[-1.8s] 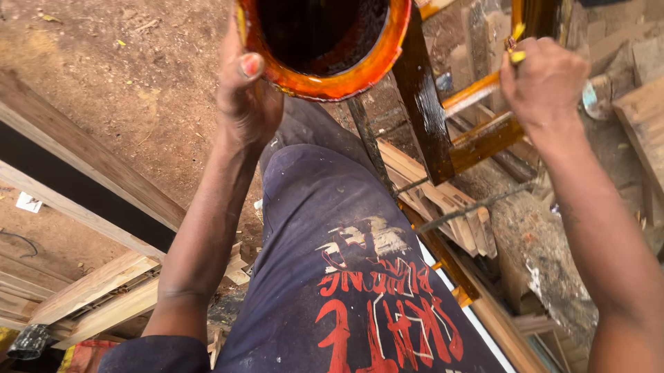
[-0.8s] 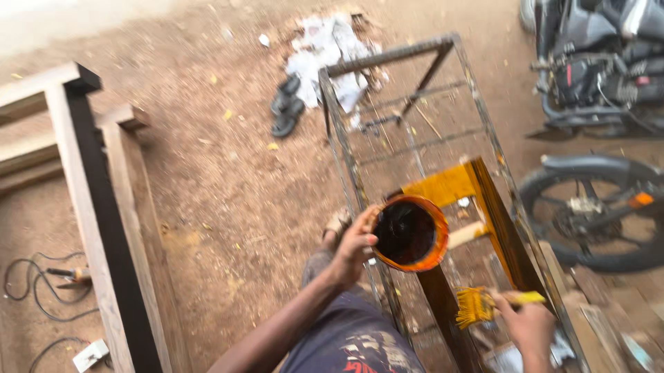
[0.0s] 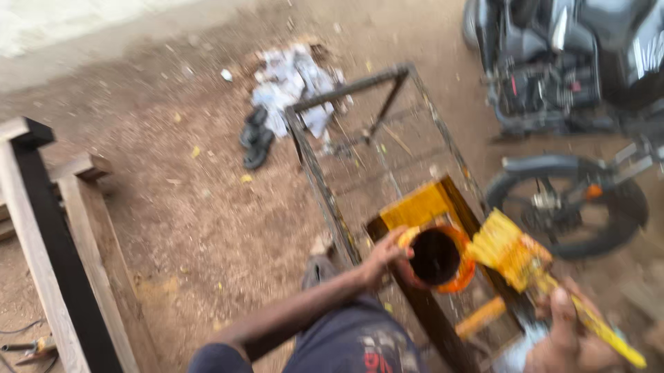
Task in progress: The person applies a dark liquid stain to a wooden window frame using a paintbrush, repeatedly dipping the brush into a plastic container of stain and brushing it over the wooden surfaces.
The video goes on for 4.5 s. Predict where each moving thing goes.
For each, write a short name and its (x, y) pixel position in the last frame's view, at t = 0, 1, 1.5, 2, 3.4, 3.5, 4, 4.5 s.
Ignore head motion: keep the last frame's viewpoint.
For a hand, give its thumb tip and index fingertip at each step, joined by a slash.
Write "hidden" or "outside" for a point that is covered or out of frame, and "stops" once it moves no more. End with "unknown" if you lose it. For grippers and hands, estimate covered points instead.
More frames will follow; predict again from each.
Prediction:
orange plastic stain container: (439, 257) (462, 265) (460, 258) (456, 248) (438, 221) (439, 226) (436, 222) (452, 232)
yellow paintbrush: (542, 278) (525, 285) (560, 313) (545, 337) (477, 310) (478, 317) (476, 283) (504, 278)
left hand: (408, 251)/(409, 228) (433, 258)/(441, 229) (432, 251)/(436, 226) (426, 242)/(426, 213) (411, 220)/(416, 199) (412, 222)/(417, 202) (407, 221)/(418, 211) (427, 228)/(435, 218)
right hand: (561, 282)/(570, 276) (526, 282)/(530, 282) (574, 319)/(578, 315) (543, 342)/(548, 336) (482, 309)/(485, 311) (486, 315)/(487, 313) (486, 285)/(486, 288) (512, 281)/(511, 286)

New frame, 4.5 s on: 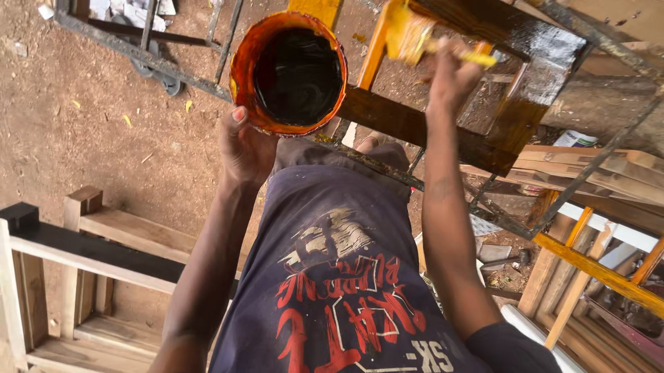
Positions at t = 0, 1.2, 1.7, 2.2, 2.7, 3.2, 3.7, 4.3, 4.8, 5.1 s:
orange plastic stain container: (288, 75) (309, 82) (275, 64) (273, 72) (280, 84) (307, 90) (269, 88) (258, 82) (273, 71) (278, 65)
yellow paintbrush: (436, 45) (450, 40) (418, 85) (369, 57) (393, 34) outside (422, 60) (391, 55) (426, 19) (400, 81)
left hand: (239, 109)/(266, 71) (259, 121)/(284, 76) (226, 105)/(254, 62) (222, 108)/(243, 58) (229, 122)/(236, 54) (246, 126)/(247, 59) (208, 118)/(219, 55) (210, 120)/(221, 62) (223, 113)/(228, 50) (228, 107)/(240, 51)
right hand: (444, 42)/(450, 46) (455, 42)/(452, 44) (425, 72)/(429, 74) (371, 57)/(376, 74) (404, 35)/(406, 35) (432, 6)/(433, 5) (410, 60)/(418, 52) (394, 60)/(394, 50) (439, 13)/(440, 15) (412, 76)/(417, 76)

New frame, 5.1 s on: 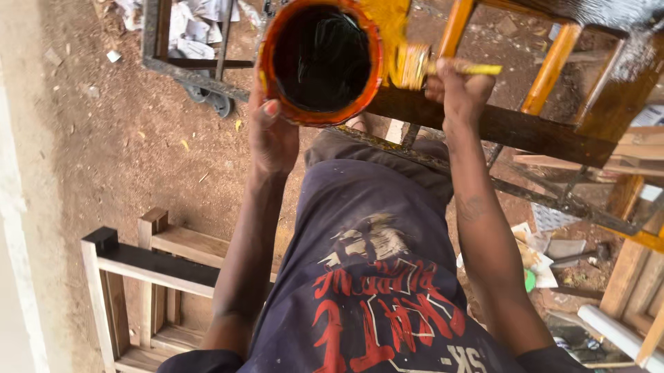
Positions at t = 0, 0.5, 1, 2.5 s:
orange plastic stain container: (321, 61) (332, 73) (332, 71) (315, 93)
yellow paintbrush: (438, 68) outside (441, 49) hidden
left hand: (277, 105)/(283, 53) (288, 113)/(292, 56) (286, 106)/(295, 59) (291, 146)/(275, 104)
right hand: (451, 62)/(455, 61) outside (453, 43)/(455, 45) outside

